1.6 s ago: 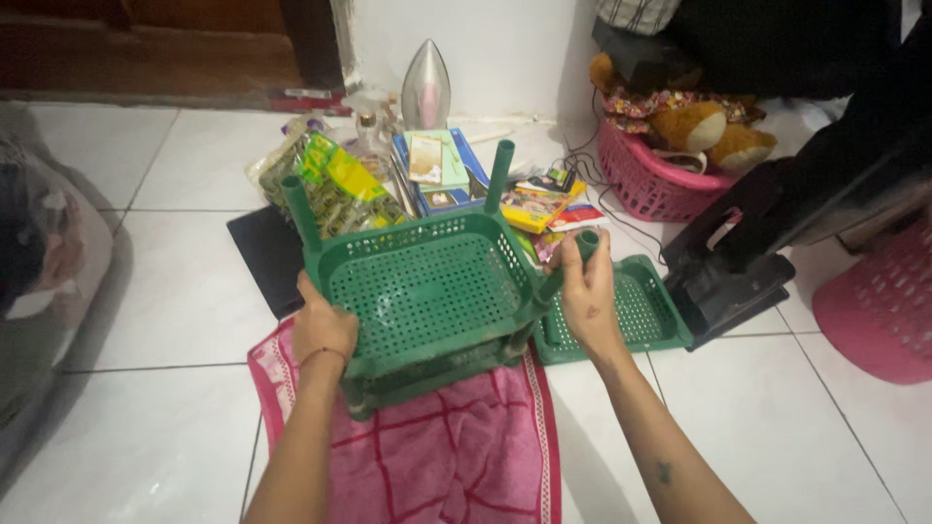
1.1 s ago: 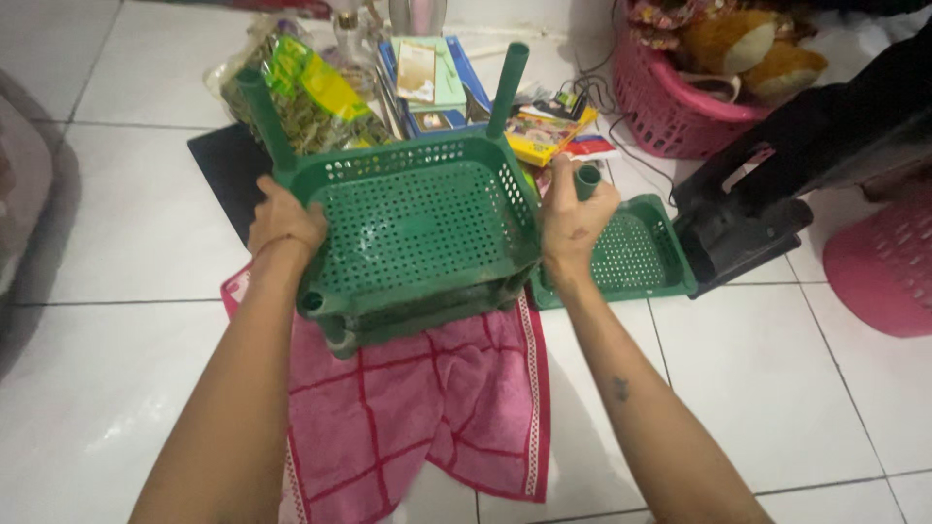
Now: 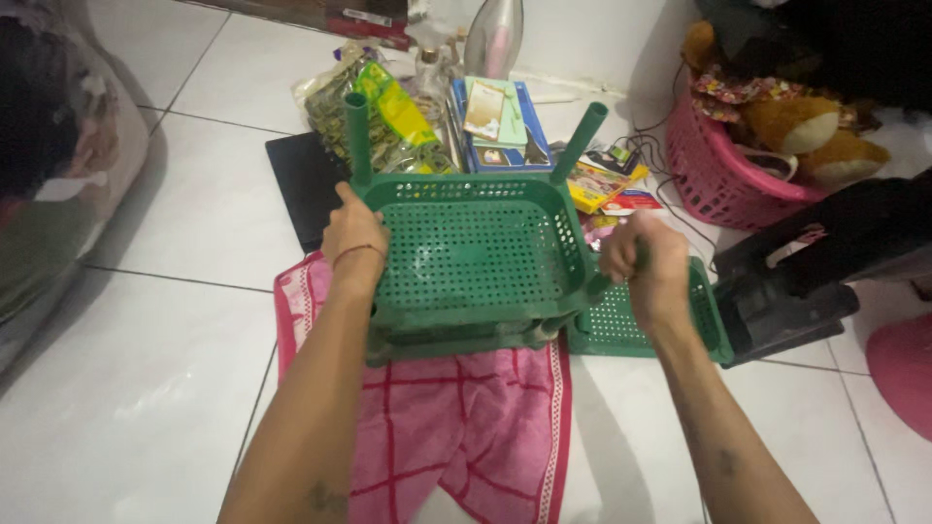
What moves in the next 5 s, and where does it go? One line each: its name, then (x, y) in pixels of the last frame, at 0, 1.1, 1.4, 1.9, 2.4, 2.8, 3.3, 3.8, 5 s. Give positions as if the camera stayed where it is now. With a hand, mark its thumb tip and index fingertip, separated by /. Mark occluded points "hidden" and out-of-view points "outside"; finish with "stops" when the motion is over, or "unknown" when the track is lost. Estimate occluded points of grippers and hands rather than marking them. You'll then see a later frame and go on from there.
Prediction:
green plastic tiered rack: (469, 269) (457, 270) (447, 282) (450, 278) (442, 282) (439, 281) (437, 275) (461, 279) (475, 282)
green perforated plastic tray: (641, 313) (641, 313) (641, 313) (641, 313) (641, 313) (641, 313) (641, 313) (651, 301) (669, 336)
green plastic tube post: (612, 277) (610, 266) (610, 266) (610, 266) (610, 266) (610, 266) (610, 266) (610, 266) (636, 281)
green plastic tube post: hidden (742, 239) (407, 290) (381, 294) (347, 307) (337, 318) (345, 306) (345, 306) (358, 288)
left hand: (381, 220)/(345, 193) (365, 222)/(348, 195) (366, 226)/(345, 203) (364, 224)/(338, 206) (362, 232)/(334, 206) (367, 234)/(343, 214) (359, 222)/(333, 192) (361, 222)/(352, 197) (393, 337)/(384, 329)
right hand: (648, 211)/(630, 246) (835, 206)/(769, 213) (451, 197)/(425, 254) (361, 239)/(358, 281) (310, 269)/(321, 313) (329, 265)/(348, 316) (539, 261)/(535, 233) (657, 326)/(655, 339) (697, 340)/(744, 350)

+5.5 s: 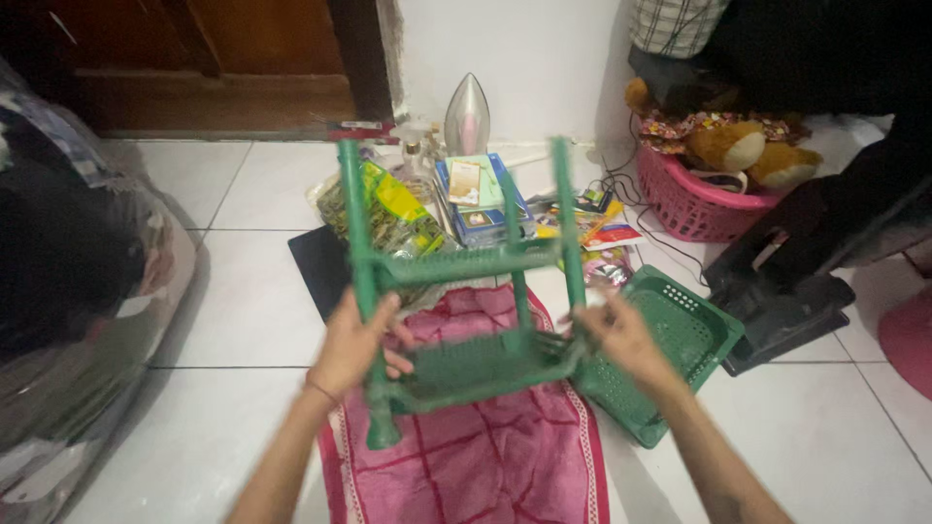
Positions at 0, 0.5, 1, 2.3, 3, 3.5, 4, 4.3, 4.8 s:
green plastic tiered rack: (466, 313) (460, 337) (459, 342) (459, 342) (459, 342) (456, 269) (485, 324) (475, 335) (481, 354)
green plastic tube post: (564, 196) hidden hidden hidden hidden (543, 152) (593, 192) (598, 224) (618, 212)
green plastic tube post: (354, 204) hidden hidden hidden hidden (349, 112) (361, 216) (447, 206) (592, 271)
left hand: (393, 297)/(388, 296) (356, 284)/(394, 299) (376, 141)/(301, 96) (437, 354)/(390, 275) (345, 259)/(293, 242) (245, 220)/(309, 246) (348, 291)/(413, 328) (451, 346)/(452, 330) (562, 404)/(527, 387)
right hand: (580, 316)/(583, 285) (552, 240)/(550, 243) (518, 143)/(545, 99) (517, 319)/(523, 251) (599, 235)/(600, 230) (670, 172)/(584, 216) (582, 285)/(580, 285) (594, 303)/(574, 308) (600, 313)/(569, 303)

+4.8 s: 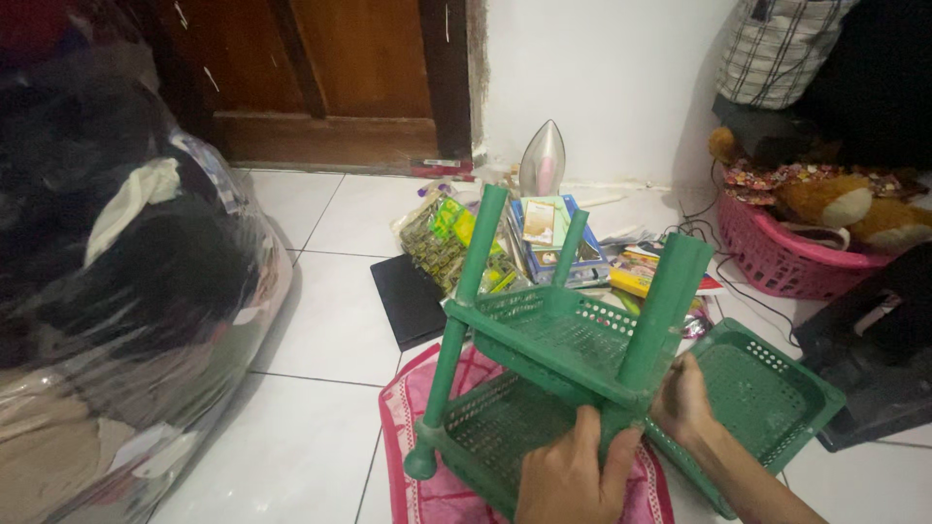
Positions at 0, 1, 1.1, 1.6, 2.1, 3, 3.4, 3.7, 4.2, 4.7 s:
green plastic tiered rack: (546, 386) (556, 348) (563, 342) (571, 343) (581, 350) (554, 337) (521, 369) (522, 368) (516, 430) (516, 430)
green perforated plastic tray: (746, 408) (746, 408) (746, 408) (746, 408) (746, 408) (746, 408) (746, 408) (746, 408) (740, 379) (625, 184)
green plastic tube post: (694, 258) (747, 231) (742, 216) (713, 190) (712, 185) (725, 203) (644, 359) (637, 364) (634, 386) (634, 386)
green plastic tube post: (664, 313) (439, 311) (439, 288) (426, 234) (434, 223) (426, 222) (431, 378) (424, 383) (418, 412) (418, 412)
left hand: (631, 439)/(595, 421) (471, 342)/(481, 348) (449, 343)/(464, 350) (397, 347)/(420, 367) (415, 321)/(434, 348) (450, 329)/(451, 332) (433, 432)/(419, 416) (441, 453)/(420, 431) (333, 377)/(331, 357) (493, 191)/(434, 91)
right hand: (666, 357)/(633, 345) (726, 329)/(683, 328) (728, 329)/(685, 321) (711, 329)/(674, 319) (723, 311)/(680, 312) (692, 316)/(674, 315) (608, 418)/(614, 400) (730, 434)/(795, 425) (774, 414)/(805, 404) (725, 127)/(735, 99)

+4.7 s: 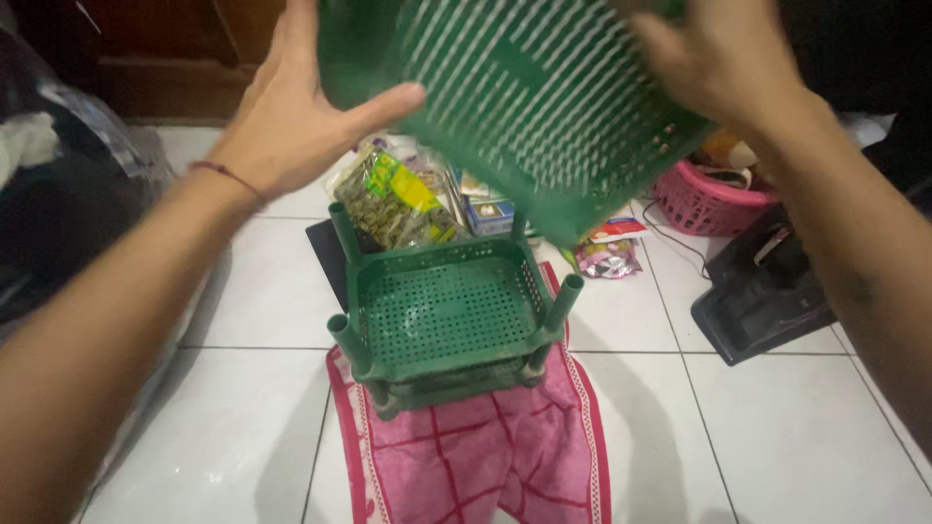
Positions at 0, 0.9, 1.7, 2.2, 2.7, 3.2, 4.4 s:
green perforated plastic tray: (524, 80) (450, 239) (451, 234) (447, 230) (452, 252) stops
left hand: (395, 101)/outside (339, 267)/(330, 269) (338, 259)/(332, 253) (339, 258)/(309, 249) (340, 123)/(299, 105) (350, 157)/(350, 177) (396, 143)/(355, 111)
right hand: (634, 26)/outside (553, 194)/(554, 173) (550, 190)/(552, 169) (548, 186)/(552, 168) (489, 90)/(506, 88) (506, 101)/(509, 130) (482, 136)/(488, 123)

